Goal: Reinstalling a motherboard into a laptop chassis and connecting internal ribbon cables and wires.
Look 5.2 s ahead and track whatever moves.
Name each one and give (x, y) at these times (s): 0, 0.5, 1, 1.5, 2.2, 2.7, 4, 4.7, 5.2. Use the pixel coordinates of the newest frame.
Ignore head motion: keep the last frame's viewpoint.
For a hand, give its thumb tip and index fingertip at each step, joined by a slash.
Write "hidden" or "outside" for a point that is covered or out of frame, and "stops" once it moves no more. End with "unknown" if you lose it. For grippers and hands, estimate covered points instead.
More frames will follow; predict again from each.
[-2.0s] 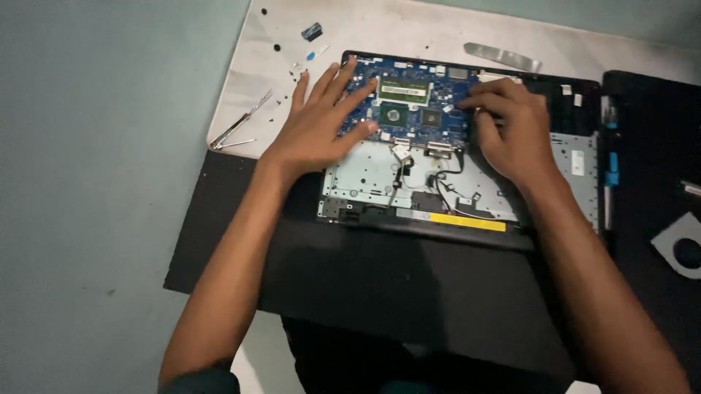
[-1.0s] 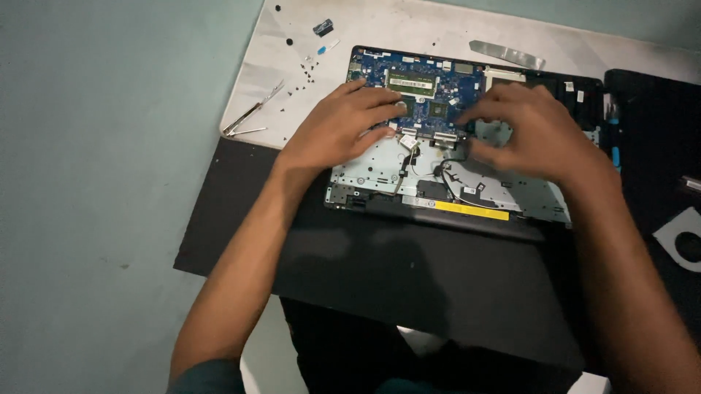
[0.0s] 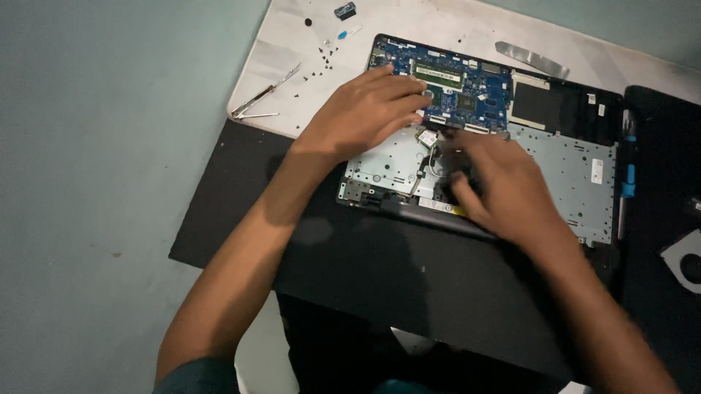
left hand: (417, 123)/(432, 101) (414, 129)/(427, 110) (414, 127)/(427, 106) (419, 120)/(431, 101) (413, 128)/(423, 109) (427, 137)/(423, 122) (407, 113)/(421, 105) (445, 159)/(456, 146) (446, 162)/(456, 138)
right hand: (456, 178)/(449, 141) (461, 183)/(439, 164) (462, 178)/(437, 172) (452, 183)/(423, 156) (511, 164)/(497, 120) (517, 160)/(504, 134) (475, 189)/(471, 155) (482, 181)/(474, 161) (478, 187)/(471, 150)

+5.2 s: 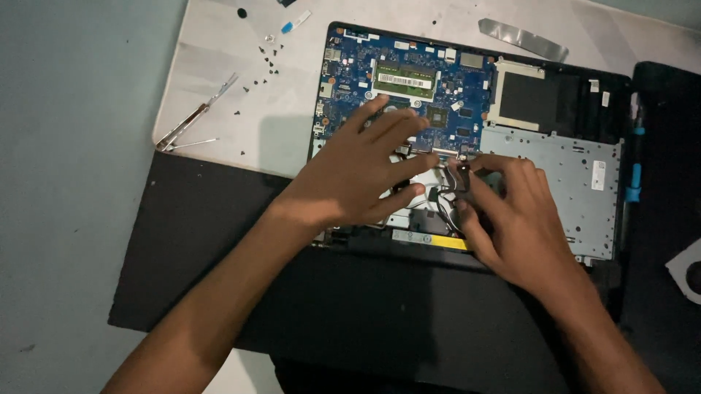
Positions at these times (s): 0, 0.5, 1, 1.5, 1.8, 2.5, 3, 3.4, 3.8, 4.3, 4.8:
right hand: (462, 209)/(453, 167) (460, 210)/(453, 161) (459, 204)/(459, 168) (460, 206)/(462, 170) (461, 203)/(458, 152) (462, 207)/(468, 172) (461, 206)/(466, 162) (462, 206)/(470, 173) (460, 207)/(465, 171) (458, 203)/(462, 171) (458, 206)/(462, 155)

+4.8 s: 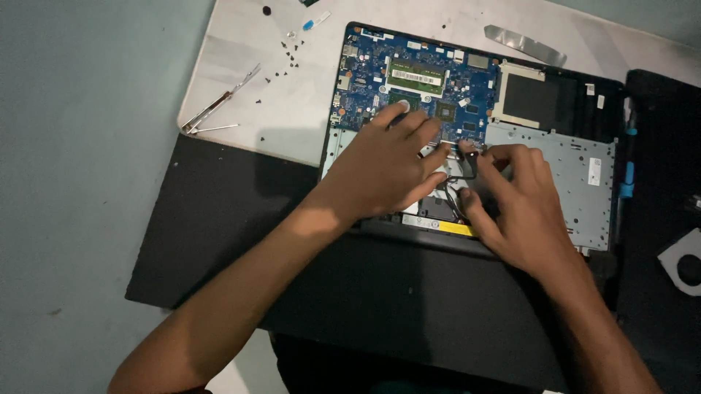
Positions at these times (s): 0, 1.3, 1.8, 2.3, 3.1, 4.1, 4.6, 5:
left hand: (441, 176)/(445, 141) (438, 164)/(445, 151) (432, 162)/(439, 149) (431, 168)/(442, 147) (431, 171)/(445, 142) (430, 174)/(443, 143) (429, 179)/(447, 153) (434, 175)/(443, 147)
right hand: (465, 196)/(468, 148) (462, 193)/(466, 154) (464, 194)/(471, 168) (464, 196)/(463, 152) (466, 198)/(471, 165) (462, 204)/(472, 162) (463, 195)/(468, 159) (463, 198)/(469, 169)

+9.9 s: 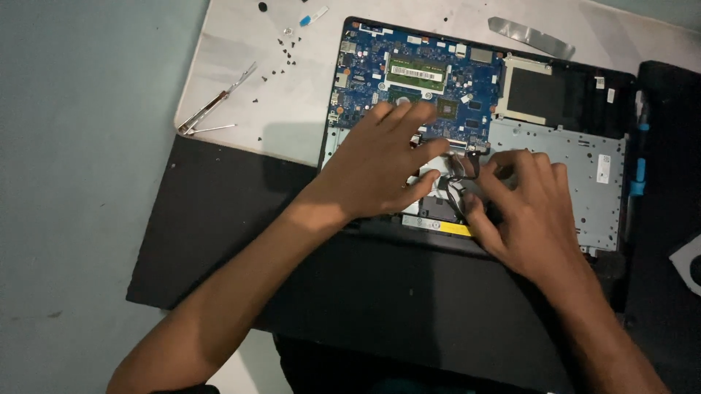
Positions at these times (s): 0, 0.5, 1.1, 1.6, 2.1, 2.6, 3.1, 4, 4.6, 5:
left hand: (435, 171)/(444, 142) (438, 176)/(444, 141) (427, 156)/(435, 146) (431, 161)/(442, 143) (434, 164)/(444, 145) (428, 160)/(437, 136) (430, 158)/(438, 137) (428, 161)/(436, 150) (428, 165)/(437, 146) (441, 162)/(435, 145)
right hand: (471, 196)/(470, 169) (468, 196)/(472, 146) (468, 194)/(461, 150) (466, 193)/(476, 162) (462, 191)/(462, 153) (463, 203)/(472, 175) (467, 198)/(464, 157) (468, 199)/(472, 157) (467, 203)/(476, 161) (484, 177)/(479, 142)

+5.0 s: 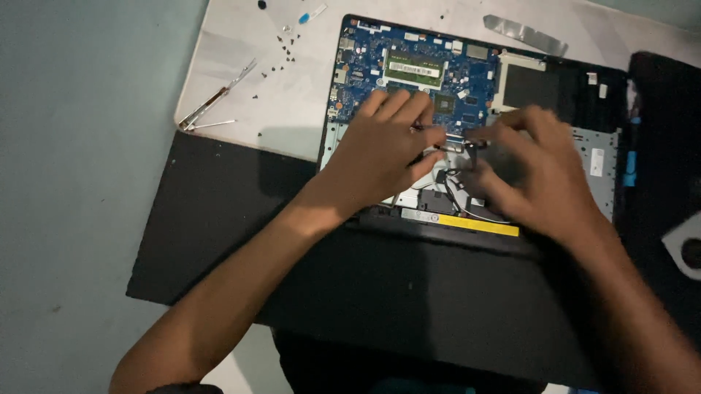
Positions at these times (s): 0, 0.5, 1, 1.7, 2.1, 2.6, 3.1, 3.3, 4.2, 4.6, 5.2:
left hand: (439, 155)/(433, 139) (442, 144)/(441, 123) (444, 150)/(433, 144) (444, 150)/(434, 141) (444, 148)/(436, 142) (445, 150)/(441, 131) (443, 150)/(444, 128) (444, 148)/(438, 135) (445, 163)/(435, 140) (434, 172)/(437, 138) (429, 155)/(435, 127)
right hand: (481, 170)/(476, 136) (458, 158)/(464, 133) (457, 156)/(461, 134) (458, 160)/(464, 143) (456, 158)/(466, 141) (456, 157)/(466, 133) (458, 158)/(465, 134) (457, 157)/(464, 136) (453, 157)/(458, 139) (460, 168)/(459, 144) (465, 174)/(458, 139)

